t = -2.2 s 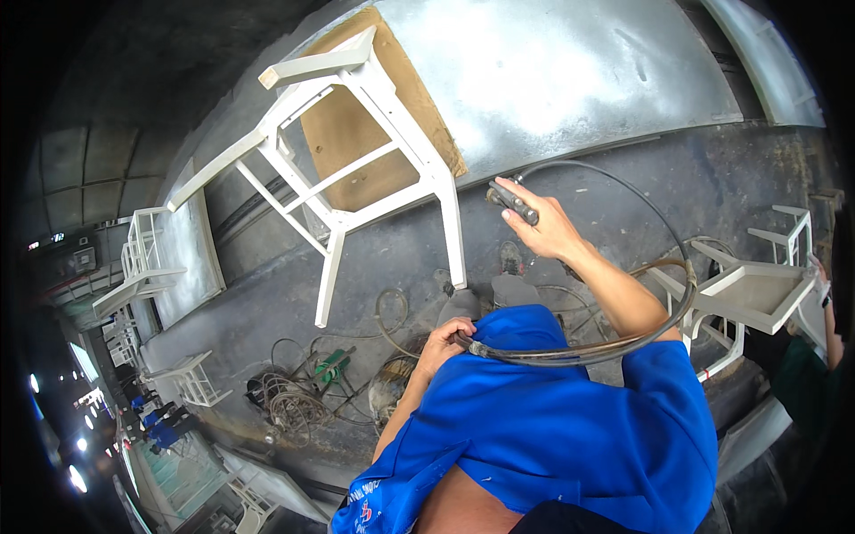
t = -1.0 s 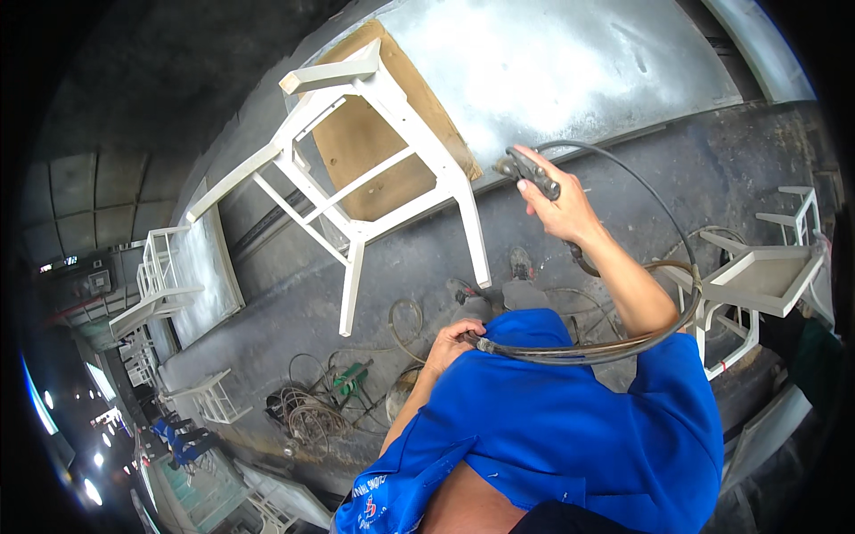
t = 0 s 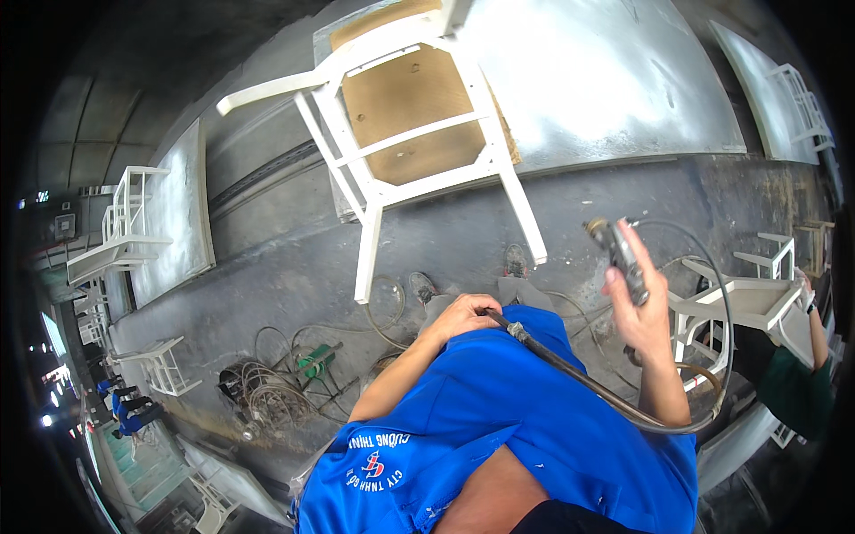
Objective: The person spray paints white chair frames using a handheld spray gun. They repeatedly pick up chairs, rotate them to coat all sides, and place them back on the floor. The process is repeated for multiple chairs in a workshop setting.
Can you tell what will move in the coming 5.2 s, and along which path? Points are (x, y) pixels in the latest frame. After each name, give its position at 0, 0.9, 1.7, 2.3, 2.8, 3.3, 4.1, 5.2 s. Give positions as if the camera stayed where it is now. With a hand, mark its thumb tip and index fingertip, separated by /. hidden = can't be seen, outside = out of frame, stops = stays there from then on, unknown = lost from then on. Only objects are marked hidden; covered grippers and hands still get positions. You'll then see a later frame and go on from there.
spray gun: (617, 258) (456, 265) (384, 121) (455, 141) (428, 266) (500, 262) (439, 286) (239, 222)
spray gun hose: (594, 391) (427, 434) (446, 385) (455, 405) (465, 398) (457, 428) (349, 423) (273, 393)
left hand: (496, 324)/(500, 315) (386, 335)/(396, 322) (378, 334)/(391, 324) (383, 335)/(395, 323) (379, 343)/(391, 333) (371, 350)/(384, 339) (302, 344)/(312, 338) (280, 333)/(292, 329)
right hand: (609, 271)/(618, 222) (431, 280)/(458, 217) (372, 136)/(374, 91) (432, 163)/(446, 108) (420, 275)/(425, 244) (487, 266)/(506, 237) (423, 288)/(449, 264) (245, 226)/(227, 202)

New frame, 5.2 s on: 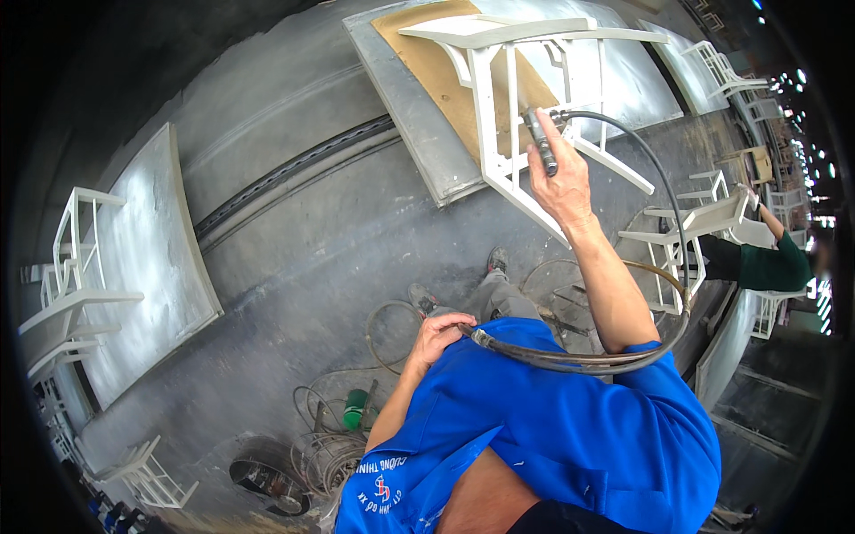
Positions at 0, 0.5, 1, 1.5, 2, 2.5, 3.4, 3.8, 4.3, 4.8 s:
spray gun: (540, 139) (530, 227) (589, 174) (583, 274) (634, 205) (690, 246) hidden hidden hidden (671, 144)
spray gun hose: (574, 362) (575, 370) (576, 388) (580, 403) (597, 386) (642, 366) (683, 233) (651, 178) (659, 62) (670, 153)
white chair frame: (514, 87) (514, 87) (514, 87) (514, 87) (514, 87) (514, 87) (514, 87) (509, 88) (523, 87) (562, 37)
left hand: (463, 330)/(471, 321) (460, 330)/(468, 322) (460, 332)/(468, 325) (476, 337)/(483, 331) (487, 325)/(492, 321) (592, 315)/(596, 310) (536, 158)/(538, 164) (421, 43)/(423, 61) (443, 36)/(450, 43) (508, 3)/(488, 15)
right hand: (530, 148)/(538, 110) (526, 234)/(528, 202) (577, 185)/(592, 142) (574, 284)/(588, 245) (625, 213)/(637, 181) (684, 245)/(703, 226) (706, 182)/(697, 147) (687, 169)/(678, 142) (660, 54)/(653, 47) (724, 70)/(725, 77)

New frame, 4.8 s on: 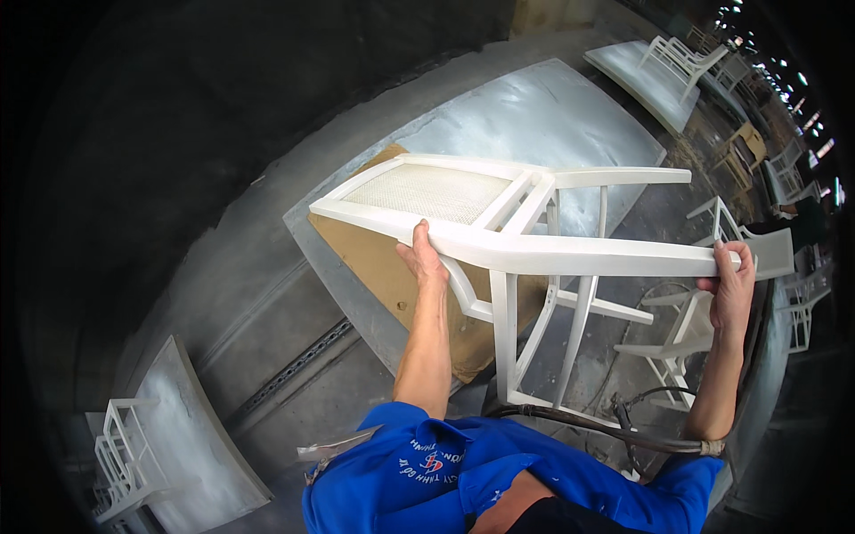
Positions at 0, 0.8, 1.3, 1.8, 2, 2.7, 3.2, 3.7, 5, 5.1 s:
spray gun: (621, 414) hidden hidden hidden hidden hidden hidden hidden hidden outside
spray gun hose: (615, 431) (675, 353) (686, 370) (661, 350) (653, 343) (557, 380) hidden hidden hidden hidden
white chair frame: (501, 234) (602, 85) (602, 119) (574, 126) (574, 126) (574, 126) (574, 126) hidden hidden hidden
brown cardboard sheet: (407, 267) (407, 267) (407, 267) (435, 257) (441, 261) (421, 265) (336, 340) (191, 485) hidden hidden
left hand: (423, 221)/(410, 229) (643, 78)/(615, 53) (620, 155)/(616, 131) (477, 352)/(458, 366) (471, 362)/(460, 380) (423, 354)/(423, 347) (264, 448)/(261, 446) outside unknown
right hand: (721, 240)/(721, 245) (691, 233)/(689, 224) (705, 291)/(707, 276) (713, 274)/(709, 259) (695, 262)/(691, 243) (616, 289)/(606, 259) (467, 294)/(442, 259) (289, 527)/(227, 487) unknown

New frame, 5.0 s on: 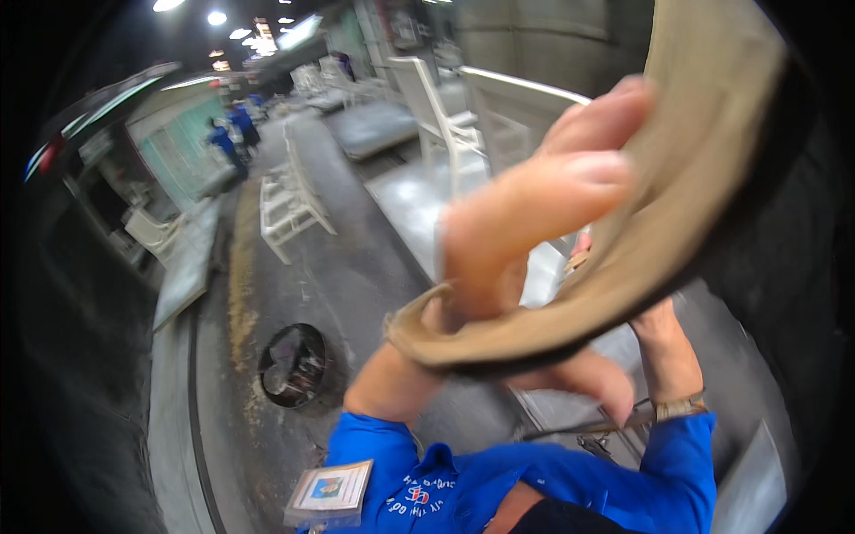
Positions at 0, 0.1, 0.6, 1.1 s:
spray gun: (596, 443) (605, 405) (617, 281) (585, 310)
spray gun hose: (594, 427) (587, 408) (578, 306) (560, 288)
brown cardboard sheet: (661, 187) (427, 154) (263, 124) (363, 135)
white chair frame: (514, 127) (514, 127) (514, 127) (532, 161)
left hand: (637, 293)/(616, 188) (579, 226)/(559, 152) (191, 195)/(182, 194) (311, 176)/(298, 167)
right hand: (588, 254)/(613, 187) (524, 204)/(545, 132) (575, 110)/(594, 78) (640, 149)/(652, 144)

